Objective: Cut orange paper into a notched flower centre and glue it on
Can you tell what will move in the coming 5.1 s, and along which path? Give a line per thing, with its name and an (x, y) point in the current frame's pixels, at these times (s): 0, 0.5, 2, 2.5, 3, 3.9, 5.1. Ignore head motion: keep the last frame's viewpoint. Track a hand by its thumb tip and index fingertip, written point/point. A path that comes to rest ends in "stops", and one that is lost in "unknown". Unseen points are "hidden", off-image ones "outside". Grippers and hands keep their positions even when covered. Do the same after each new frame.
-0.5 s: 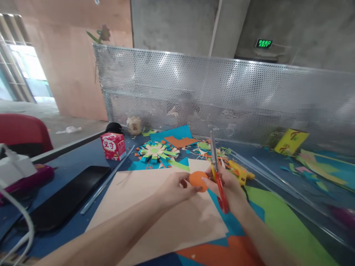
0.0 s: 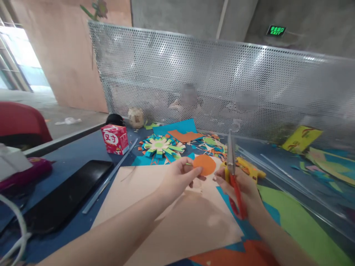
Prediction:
orange paper circle: (204, 165) (203, 166) (199, 163) (199, 161) (198, 161) (195, 158) (193, 153)
red and yellow scissors: (232, 177) (231, 180) hidden hidden hidden (226, 187) (226, 186)
left hand: (206, 167)/(198, 167) (203, 165)/(200, 170) (203, 163)/(203, 167) (201, 162)/(203, 168) (201, 162)/(204, 168) (199, 158)/(200, 165) (193, 154)/(194, 158)

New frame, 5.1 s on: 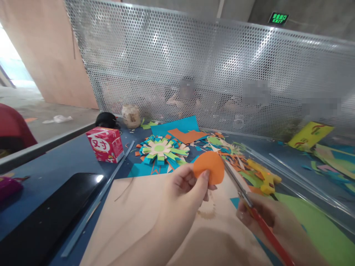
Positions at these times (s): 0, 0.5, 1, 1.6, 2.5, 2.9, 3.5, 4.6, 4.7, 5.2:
left hand: (210, 169)/(210, 174) (212, 173)/(214, 177) (201, 163)/(202, 179) (205, 167)/(206, 180) (203, 165)/(203, 180) (202, 165)/(204, 181) (200, 163)/(201, 177) (202, 166)/(202, 180) (202, 165)/(202, 179) (196, 161)/(196, 173)

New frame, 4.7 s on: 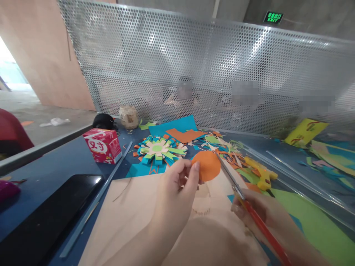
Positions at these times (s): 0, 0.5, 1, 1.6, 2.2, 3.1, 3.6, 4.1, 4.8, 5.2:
left hand: (197, 163)/(198, 177) (192, 159)/(193, 171) (197, 162)/(197, 175) (195, 160)/(195, 165) (206, 165)/(197, 158) (203, 164)/(197, 164) (202, 161)/(195, 162) (202, 164)/(195, 163) (197, 161)/(193, 161) (197, 161)/(194, 161)

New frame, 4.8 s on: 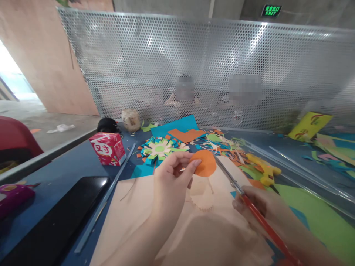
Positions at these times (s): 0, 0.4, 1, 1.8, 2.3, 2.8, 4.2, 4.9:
orange paper circle: (204, 163) (205, 165) (206, 167) (205, 169) (202, 167) (224, 199) (218, 172) (217, 170)
red and yellow scissors: (242, 194) (243, 194) (243, 194) (243, 195) (244, 196) hidden (251, 200) (252, 200)
left hand: (198, 160)/(195, 159) (199, 159)/(195, 160) (199, 161)/(197, 161) (198, 161)/(196, 160) (195, 156)/(195, 156) (221, 180)/(223, 179) (217, 174)/(210, 179) (216, 174)/(209, 179)

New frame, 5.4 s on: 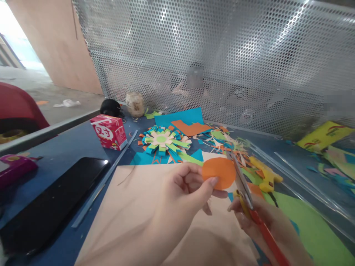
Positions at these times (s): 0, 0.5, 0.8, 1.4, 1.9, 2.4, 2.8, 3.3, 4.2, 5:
orange paper circle: (219, 173) (215, 170) (215, 170) (212, 167) (213, 168) (213, 169) (211, 162) (213, 166) stops
red and yellow scissors: (250, 207) (249, 208) (249, 207) (248, 208) (248, 208) (247, 208) (247, 207) (245, 205) stops
left hand: (217, 176)/(211, 181) (211, 174)/(206, 179) (212, 175)/(205, 182) (206, 168)/(205, 174) (206, 170)/(205, 176) (206, 171)/(203, 177) (201, 163)/(199, 161) (206, 167)/(204, 169) (200, 160)/(197, 157) (200, 160)/(199, 158)
right hand: (230, 208)/(232, 212) (230, 208)/(231, 216) (226, 212)/(229, 217) (233, 208)/(236, 221) (232, 207)/(234, 221) (229, 208)/(233, 220) (231, 208)/(235, 223) (230, 205)/(233, 218) stops

